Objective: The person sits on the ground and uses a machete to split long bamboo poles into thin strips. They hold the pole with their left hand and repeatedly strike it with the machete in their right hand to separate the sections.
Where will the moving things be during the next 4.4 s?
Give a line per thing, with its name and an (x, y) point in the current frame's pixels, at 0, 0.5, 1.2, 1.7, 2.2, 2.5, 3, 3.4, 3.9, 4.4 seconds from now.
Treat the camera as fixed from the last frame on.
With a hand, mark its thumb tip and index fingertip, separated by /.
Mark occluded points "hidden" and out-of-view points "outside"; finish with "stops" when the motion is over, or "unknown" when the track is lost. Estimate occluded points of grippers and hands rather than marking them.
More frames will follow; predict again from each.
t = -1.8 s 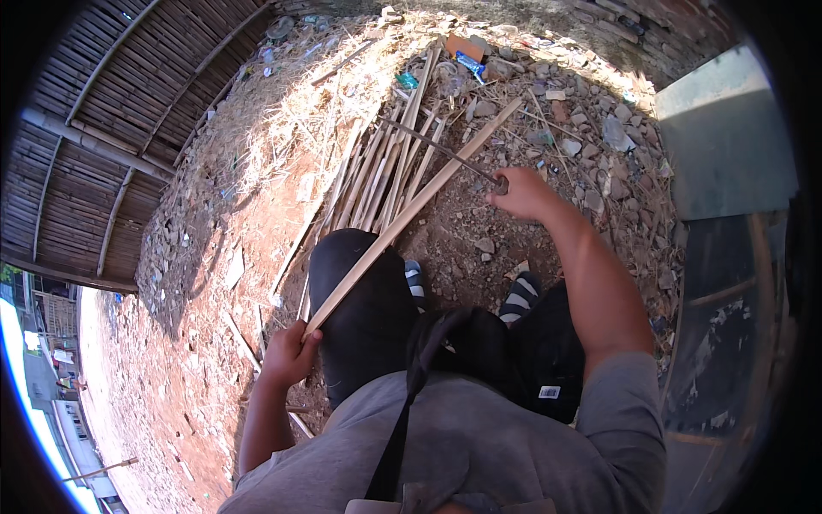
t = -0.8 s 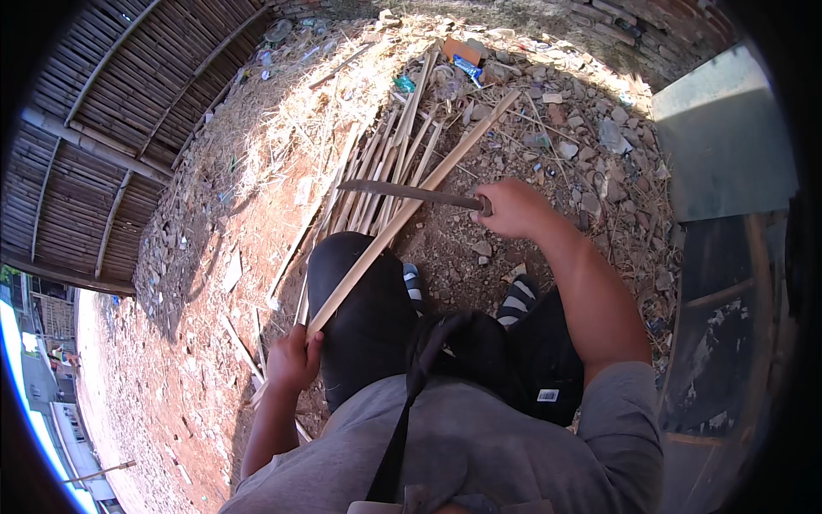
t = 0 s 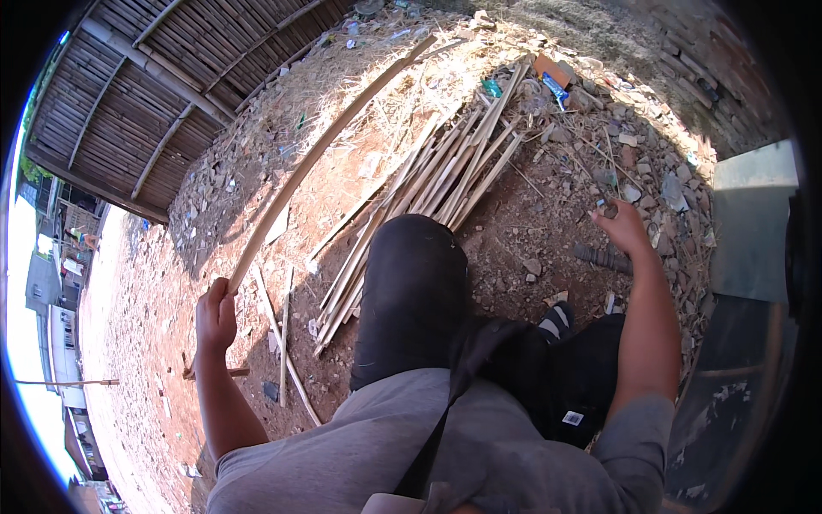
machete: (584, 168) (583, 175) (588, 181) (609, 181) (613, 211) (612, 211) (608, 209) (607, 211) (600, 209) (575, 182)
wide bamboo strip: (293, 182) (276, 204) (229, 336) (245, 319) stops
left hand: (231, 295)/(231, 298) (226, 265)/(224, 265) (236, 381)/(218, 375) (342, 337)/(330, 330) (389, 290)/(380, 278) (400, 286)/(390, 275) (410, 278)/(400, 271) (417, 273)/(407, 268) (381, 247)/(371, 249) (344, 258)/(339, 271)
right hand: (594, 216)/(614, 202) (593, 223)/(612, 207) (594, 224)/(614, 211) (616, 230)/(636, 213) (621, 258)/(637, 250) (619, 255)/(633, 251) (617, 254)/(628, 255) (615, 256)/(627, 254) (607, 249)/(624, 240) (590, 233)/(605, 216)

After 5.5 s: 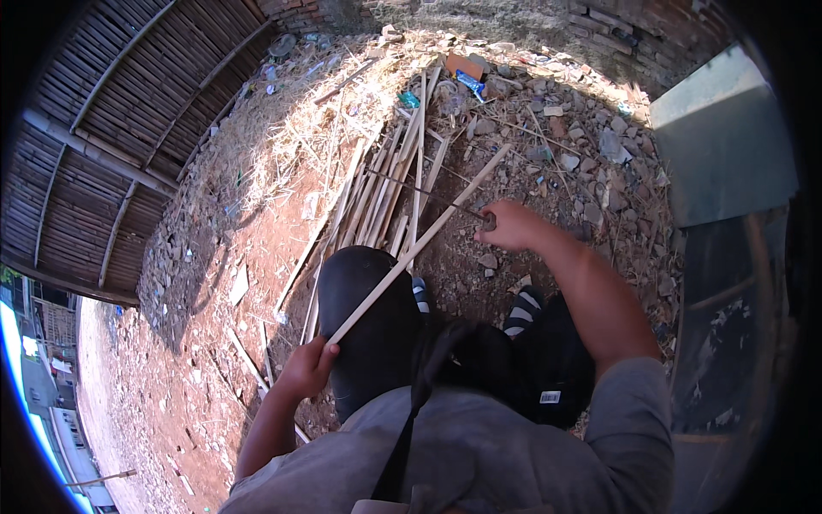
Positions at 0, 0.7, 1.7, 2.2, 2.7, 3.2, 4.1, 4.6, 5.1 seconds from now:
machete: (426, 194) (459, 178) (413, 230) (463, 172) (463, 173) (430, 199) (417, 211) (408, 235) (403, 239)
right hand: (473, 243)/(480, 222) (495, 229)/(505, 208) (482, 250)/(483, 227) (495, 228)/(504, 206) (496, 224)/(507, 207) (481, 243)/(488, 222) (482, 242)/(487, 220) (478, 249)/(483, 228) (472, 255)/(482, 237)

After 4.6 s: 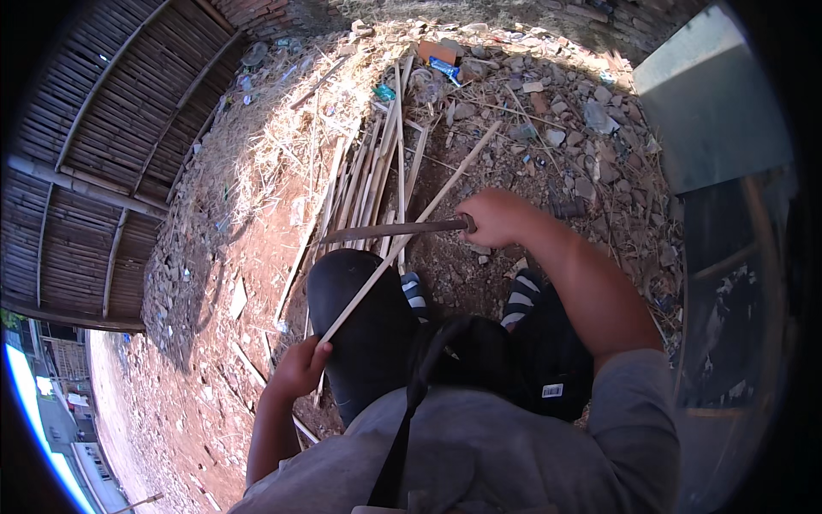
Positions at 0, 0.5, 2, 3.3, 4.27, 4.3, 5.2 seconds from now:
machete: (396, 230) (389, 235) (437, 156) (404, 204) (442, 152) (443, 150) (437, 156)
right hand: (468, 238)/(473, 215) (462, 245)/(471, 226) (481, 217)/(488, 199) (475, 233)/(479, 214) (482, 211)/(488, 192) (483, 209)/(489, 190) (489, 203)/(496, 190)

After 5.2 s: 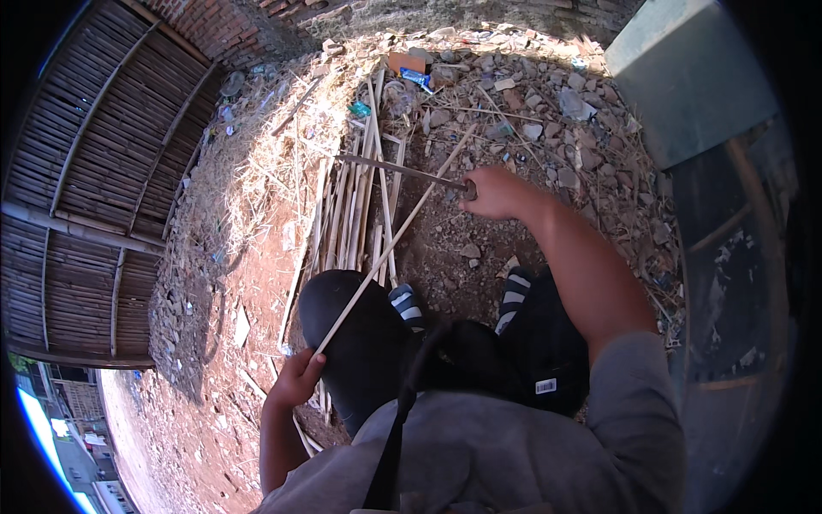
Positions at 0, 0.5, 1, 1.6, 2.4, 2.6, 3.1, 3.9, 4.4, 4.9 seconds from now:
machete: (405, 171) (376, 217) (367, 246) (386, 198) (379, 225) (385, 203) (366, 242) (376, 218) (371, 249) (378, 233)
right hand: (462, 209)/(468, 195) (446, 234)/(448, 211) (443, 247)/(447, 227) (453, 232)/(451, 213) (452, 241)/(446, 220) (452, 235)/(447, 212) (445, 250)/(441, 224) (445, 245)/(446, 225) (444, 250)/(446, 231) (456, 238)/(457, 217)

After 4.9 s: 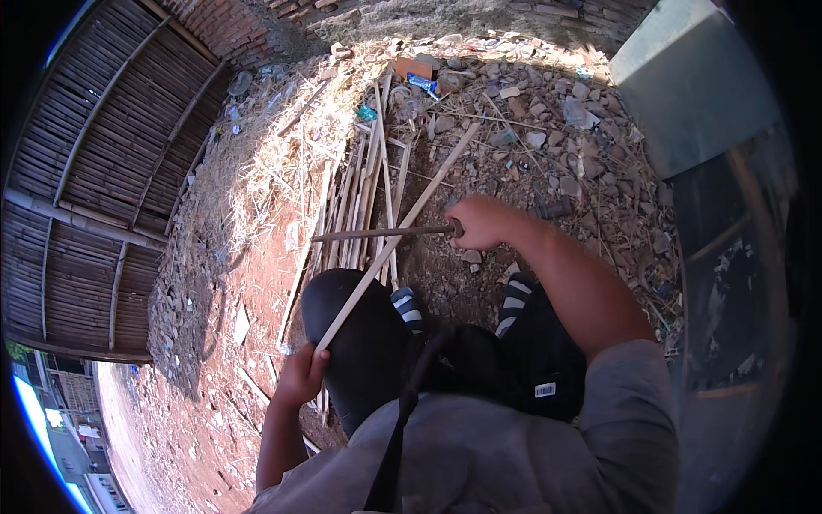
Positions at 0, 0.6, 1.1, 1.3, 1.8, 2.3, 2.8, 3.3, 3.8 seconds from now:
machete: (385, 233) (399, 196) (388, 211) (407, 193) (426, 152) (425, 153) (421, 163) (409, 186) (388, 216)
right hand: (462, 240)/(464, 220) (455, 234)/(459, 218) (458, 236)/(460, 213) (466, 224)/(469, 205) (473, 208)/(479, 190) (470, 209)/(475, 192) (470, 216)/(475, 202) (464, 227)/(465, 206) (456, 244)/(454, 221)

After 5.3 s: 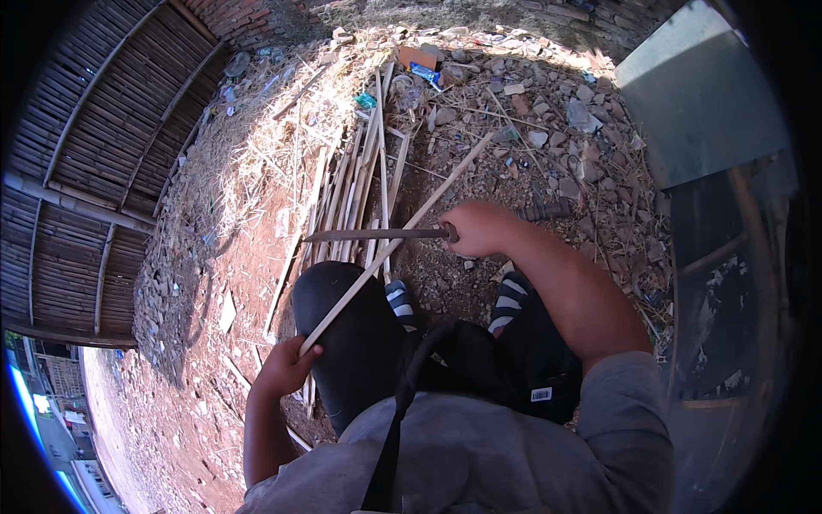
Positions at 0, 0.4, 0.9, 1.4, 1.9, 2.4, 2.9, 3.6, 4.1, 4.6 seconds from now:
machete: (379, 234) (404, 185) (389, 198) (401, 195) (398, 195) (413, 168) (430, 156) (398, 199) (413, 172) (382, 217)
left hand: (320, 347)/(309, 358) (321, 346)/(309, 356) (322, 346)/(309, 357) (322, 347)/(310, 356) (321, 346)/(308, 356) (320, 345)/(311, 354) (322, 345)/(312, 352) (320, 346)/(312, 354) (314, 357)/(302, 356) (311, 368)/(303, 364)
right hand: (453, 247)/(457, 230) (465, 221)/(470, 205) (454, 234)/(459, 218) (465, 226)/(469, 211) (463, 231)/(468, 214) (468, 224)/(471, 201) (483, 210)/(483, 196) (473, 225)/(474, 207) (476, 213)/(480, 190) (453, 237)/(457, 220)

